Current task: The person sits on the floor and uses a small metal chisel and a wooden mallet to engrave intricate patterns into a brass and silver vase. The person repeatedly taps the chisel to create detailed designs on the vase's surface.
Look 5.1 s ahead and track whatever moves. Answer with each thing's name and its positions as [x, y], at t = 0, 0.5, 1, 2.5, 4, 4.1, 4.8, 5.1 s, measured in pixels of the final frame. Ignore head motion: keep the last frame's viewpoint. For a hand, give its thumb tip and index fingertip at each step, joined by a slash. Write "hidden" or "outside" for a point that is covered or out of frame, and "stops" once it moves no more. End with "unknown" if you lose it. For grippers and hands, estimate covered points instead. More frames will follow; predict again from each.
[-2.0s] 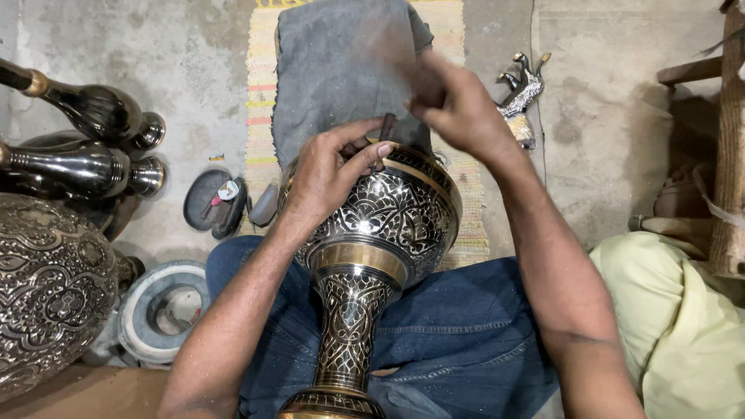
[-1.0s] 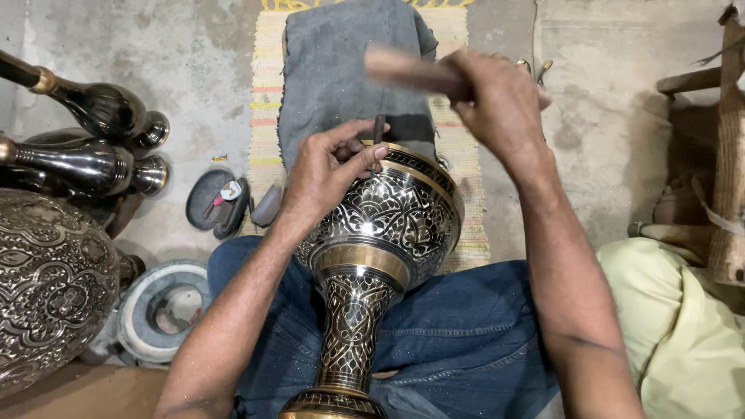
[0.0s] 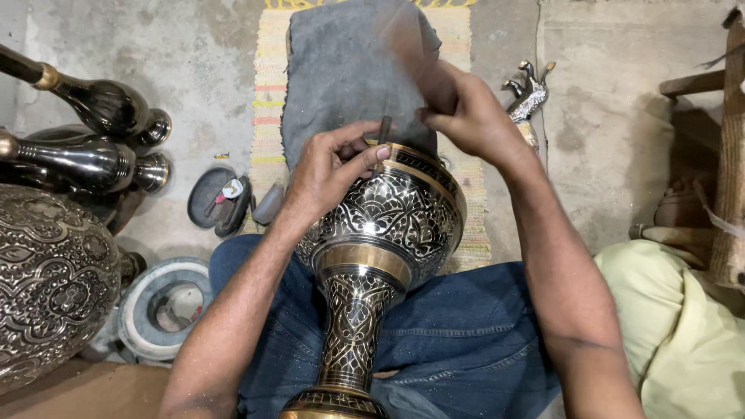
wooden mallet stick: [424, 68] [407, 109] [410, 100] [394, 30] [393, 49] [410, 75] [412, 81] [412, 42]
small metal chisel: [383, 133] [382, 136] [368, 132] [348, 129] [353, 130] stops
left hand: [386, 151]/[385, 125] [384, 153]/[386, 127] [372, 147]/[371, 126] [358, 146]/[351, 136] [362, 147]/[354, 130] stops
right hand: [428, 124]/[424, 96] [431, 126]/[419, 89] [443, 119]/[434, 93] [437, 72]/[432, 53] [428, 94]/[430, 67] [441, 80]/[434, 53] [440, 93]/[435, 61] [449, 99]/[442, 75]

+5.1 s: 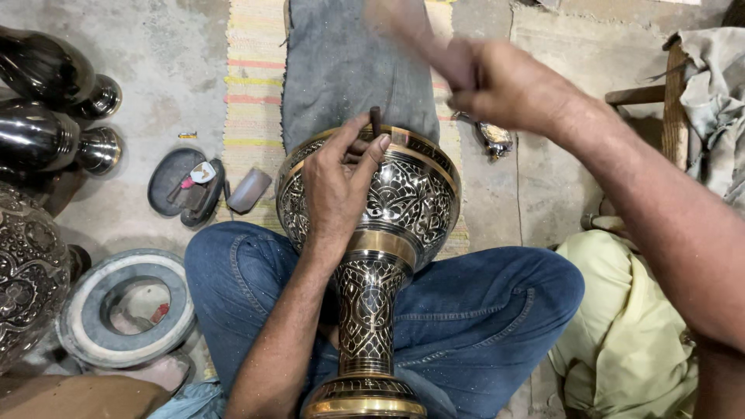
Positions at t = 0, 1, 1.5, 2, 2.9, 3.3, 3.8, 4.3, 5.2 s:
wooden mallet stick: [433, 49] [437, 61] [424, 105] [437, 76] [424, 96] [428, 103] [426, 116] [421, 116] [418, 115]
small metal chisel: [376, 123] [378, 123] [379, 129] [377, 123] [384, 122] [395, 134] [392, 139] [393, 139] [398, 136]
left hand: [383, 144]/[369, 125] [385, 143]/[371, 120] [384, 142]/[372, 124] [382, 145]/[371, 123] [390, 148]/[380, 130] [400, 155]/[390, 131] [394, 157]/[388, 133] [398, 155]/[391, 133] [403, 152]/[393, 126]
right hand: [462, 106]/[456, 83] [455, 115]/[448, 81] [459, 116]/[451, 96] [450, 107]/[451, 70] [446, 121]/[444, 94] [448, 124]/[441, 91] [440, 123]/[441, 101] [440, 129]/[436, 97] [440, 125]/[440, 106]

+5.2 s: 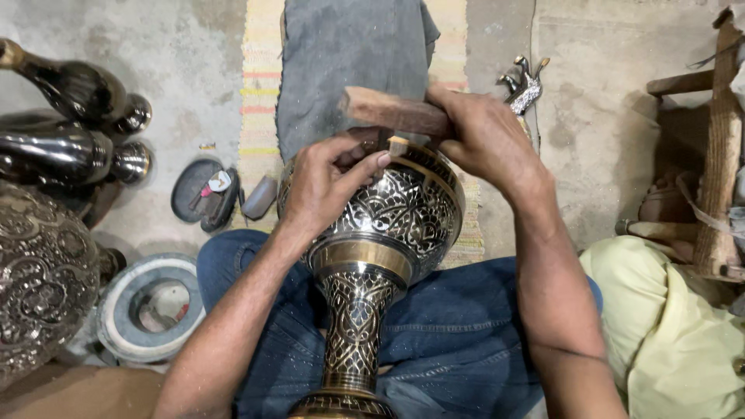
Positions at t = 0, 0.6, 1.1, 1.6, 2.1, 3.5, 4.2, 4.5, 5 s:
wooden mallet stick: [412, 115] [447, 61] [406, 112] [432, 111] [464, 89] [422, 117] [403, 80] [403, 105] [403, 106]
small metal chisel: [382, 141] [385, 134] [384, 141] [380, 140] [380, 137] [363, 137] stops
left hand: [385, 157]/[379, 130] [385, 158]/[377, 135] [386, 160]/[382, 132] [383, 160]/[381, 139] [381, 159]/[382, 133] [367, 154]/[362, 130] stops
right hand: [436, 124]/[435, 104] [432, 125]/[429, 101] [432, 129]/[428, 94] [445, 132]/[441, 102] [451, 123]/[460, 106] [451, 137]/[452, 110] [425, 114]/[417, 76] [423, 116]/[412, 83] [428, 113]/[420, 84]

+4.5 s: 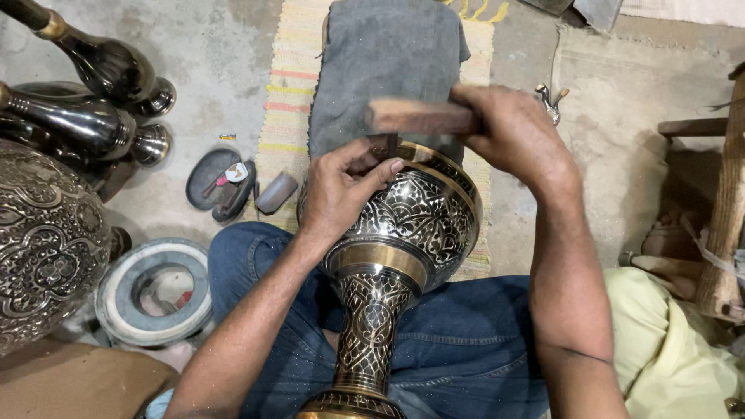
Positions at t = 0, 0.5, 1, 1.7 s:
wooden mallet stick: [438, 119] [437, 120] [441, 112] [453, 82]

